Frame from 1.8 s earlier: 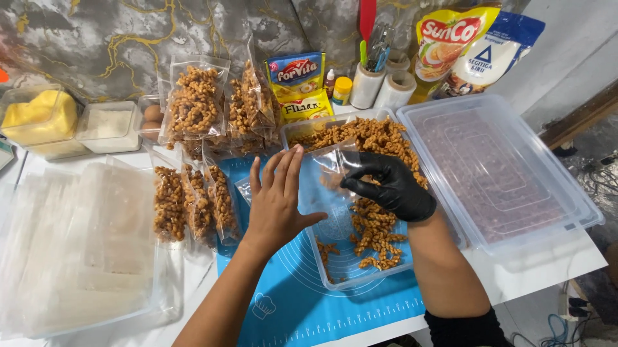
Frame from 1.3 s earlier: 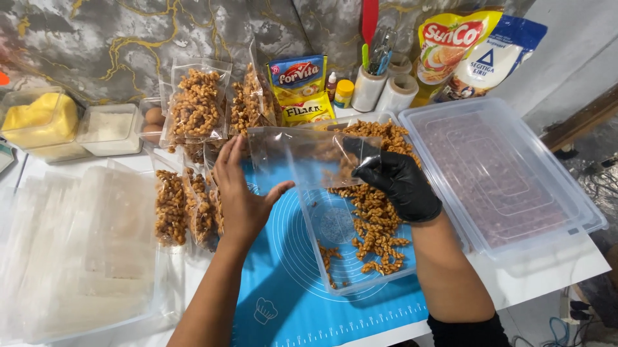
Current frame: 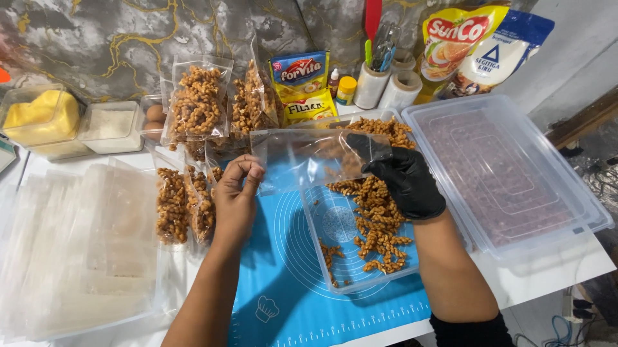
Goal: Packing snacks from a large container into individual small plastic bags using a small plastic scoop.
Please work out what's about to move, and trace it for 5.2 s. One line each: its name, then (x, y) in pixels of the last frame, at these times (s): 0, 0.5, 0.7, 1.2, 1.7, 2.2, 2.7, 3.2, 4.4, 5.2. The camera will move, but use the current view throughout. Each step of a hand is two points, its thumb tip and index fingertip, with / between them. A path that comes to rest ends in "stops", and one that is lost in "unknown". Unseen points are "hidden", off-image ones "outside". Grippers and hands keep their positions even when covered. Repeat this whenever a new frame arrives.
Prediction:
clear plastic bag: (317, 158) (316, 164) (316, 168) (317, 157) (311, 162) (315, 159) (314, 167) (318, 159) (281, 181) (291, 201)
left hand: (255, 165)/(263, 175) (259, 179)/(264, 175) (263, 185)/(266, 180) (252, 170)/(258, 164) (256, 172)/(254, 177) (252, 174)/(260, 179) (258, 178)/(262, 179) (260, 170)/(262, 178) (298, 197)/(257, 148) (309, 212)/(277, 161)
right hand: (367, 163)/(370, 160) (377, 154)/(373, 157) (377, 159)/(373, 163) (365, 169)/(365, 165) (362, 176)/(357, 173) (370, 169)/(366, 165) (363, 175)/(360, 171) (361, 164)/(356, 163) (337, 262)/(318, 228) (337, 239)/(330, 229)

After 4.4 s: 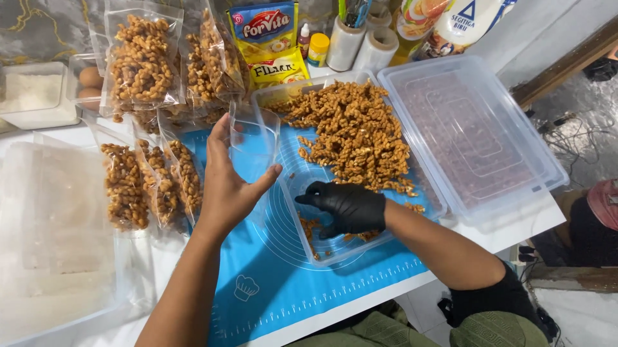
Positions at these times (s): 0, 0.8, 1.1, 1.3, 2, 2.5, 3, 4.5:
clear plastic bag: (254, 154) (267, 175) (276, 178) (283, 176) (277, 173) (270, 166) stops
handful of twisted snacks: hidden (320, 202) (327, 150) (324, 125) (352, 149) hidden hidden hidden
left hand: (275, 171)/(223, 116) (287, 186)/(248, 130) (291, 195)/(261, 139) (299, 195)/(269, 139) (293, 187)/(257, 131) (286, 182)/(246, 126) stops
right hand: (320, 236)/(297, 203) (317, 212)/(309, 203) (317, 161)/(310, 145) (310, 133)/(308, 113) (325, 157)/(318, 137) (380, 217)/(348, 175) (329, 201)/(308, 171) (300, 155)/(285, 125)

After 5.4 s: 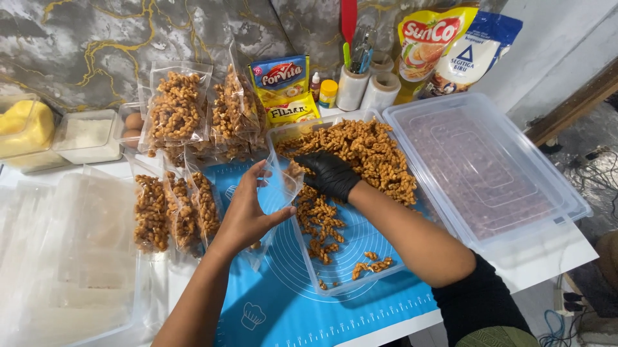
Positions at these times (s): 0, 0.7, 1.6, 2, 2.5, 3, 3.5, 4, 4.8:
clear plastic bag: (276, 193) (279, 196) (281, 197) (240, 173) (263, 175) (242, 169) (285, 185) (274, 179) (250, 170)
handful of twisted snacks: hidden hidden hidden hidden (301, 194) (302, 181) (319, 127) (266, 200) hidden
left hand: (292, 211)/(260, 163) (295, 210)/(264, 165) (299, 212)/(266, 163) (271, 180)/(212, 147) (287, 202)/(243, 152) (274, 182)/(233, 152) (303, 208)/(269, 162) (293, 194)/(256, 158) (283, 187)/(233, 157)
right hand: (304, 177)/(296, 158) (309, 166)/(306, 152) (298, 158)/(295, 143) (312, 206)/(292, 189) (305, 202)/(290, 192) (303, 185)/(291, 173) (314, 133)/(321, 108) (304, 153)/(299, 129) (305, 234)/(289, 195)

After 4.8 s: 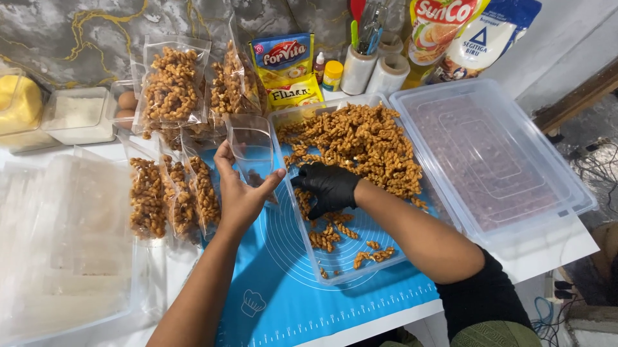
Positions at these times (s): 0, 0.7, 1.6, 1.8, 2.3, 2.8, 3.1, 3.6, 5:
clear plastic bag: (252, 156) (261, 156) (264, 158) (266, 159) (282, 167) (290, 170) (289, 170) (278, 159) (260, 149)
handful of twisted snacks: hidden hidden (307, 198) (307, 199) (327, 142) (308, 140) (299, 144) (276, 174) hidden
left hand: (287, 174)/(233, 142) (289, 185)/(235, 139) (285, 188)/(239, 144) (287, 190)/(241, 146) (295, 197)/(256, 148) (301, 201)/(267, 154) (301, 201)/(265, 153) (296, 189)/(253, 143) (288, 184)/(234, 149)
right hand: (308, 222)/(291, 183) (308, 221)/(295, 188) (308, 212)/(298, 198) (308, 211)/(300, 198) (313, 153)/(312, 134) (302, 142)/(296, 123) (308, 138)/(297, 121) (319, 128)/(309, 108) (321, 203)/(296, 170)

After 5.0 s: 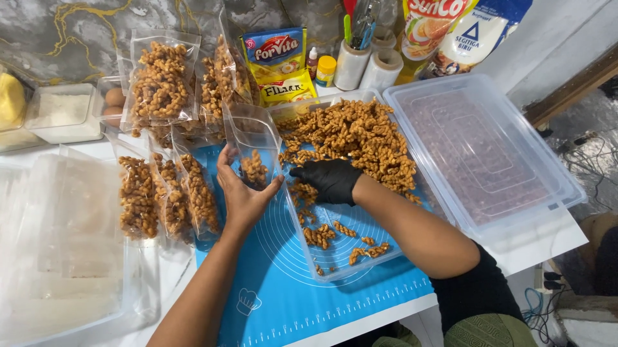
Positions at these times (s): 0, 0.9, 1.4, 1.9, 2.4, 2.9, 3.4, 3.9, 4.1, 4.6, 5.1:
clear plastic bag: (253, 147) (260, 147) (260, 146) (262, 146) (269, 148) (275, 150) (271, 152) (278, 144) (276, 138) (274, 157) (281, 160)
handful of twisted snacks: hidden hidden hidden (312, 179) (328, 114) (297, 145) (272, 156) hidden hidden hidden hidden
left hand: (282, 181)/(226, 146) (280, 178)/(231, 145) (280, 177)/(231, 144) (279, 177)/(231, 141) (281, 179)/(238, 139) (287, 185)/(243, 139) (276, 178)/(234, 138) (275, 177)/(219, 140) (252, 163)/(235, 151) (231, 160)/(231, 154) (225, 157)/(233, 162)
right hand: (316, 200)/(290, 167) (315, 198)/(291, 182) (323, 206)/(290, 178) (316, 192)/(298, 178) (317, 118)/(322, 91) (307, 129)/(299, 118) (308, 134)/(300, 122) (301, 140)/(302, 134) (304, 135)/(304, 127) (310, 158)/(292, 155) (316, 174)/(301, 168)

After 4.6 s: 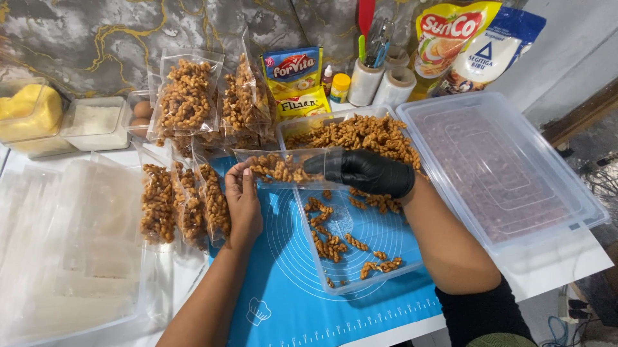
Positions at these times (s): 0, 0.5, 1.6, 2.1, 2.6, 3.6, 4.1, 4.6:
clear plastic bag: (288, 168) (294, 170) (303, 170) (307, 182) (309, 187) (273, 156) (277, 157) (284, 160)
handful of twisted snacks: hidden hidden hidden hidden hidden hidden (310, 206) (319, 188)
left hand: (246, 170)/(246, 164) (241, 166)/(248, 172) (259, 172)/(239, 155) (283, 191)/(281, 156) (289, 196)/(285, 160) (290, 187)/(246, 151) stops
right hand: (323, 169)/(305, 165) (328, 184)/(314, 178) (337, 176)/(321, 171) (334, 172)/(317, 175) (335, 190)/(321, 183) (316, 208)/(305, 196) (309, 216)/(302, 203) (319, 201)/(316, 190)

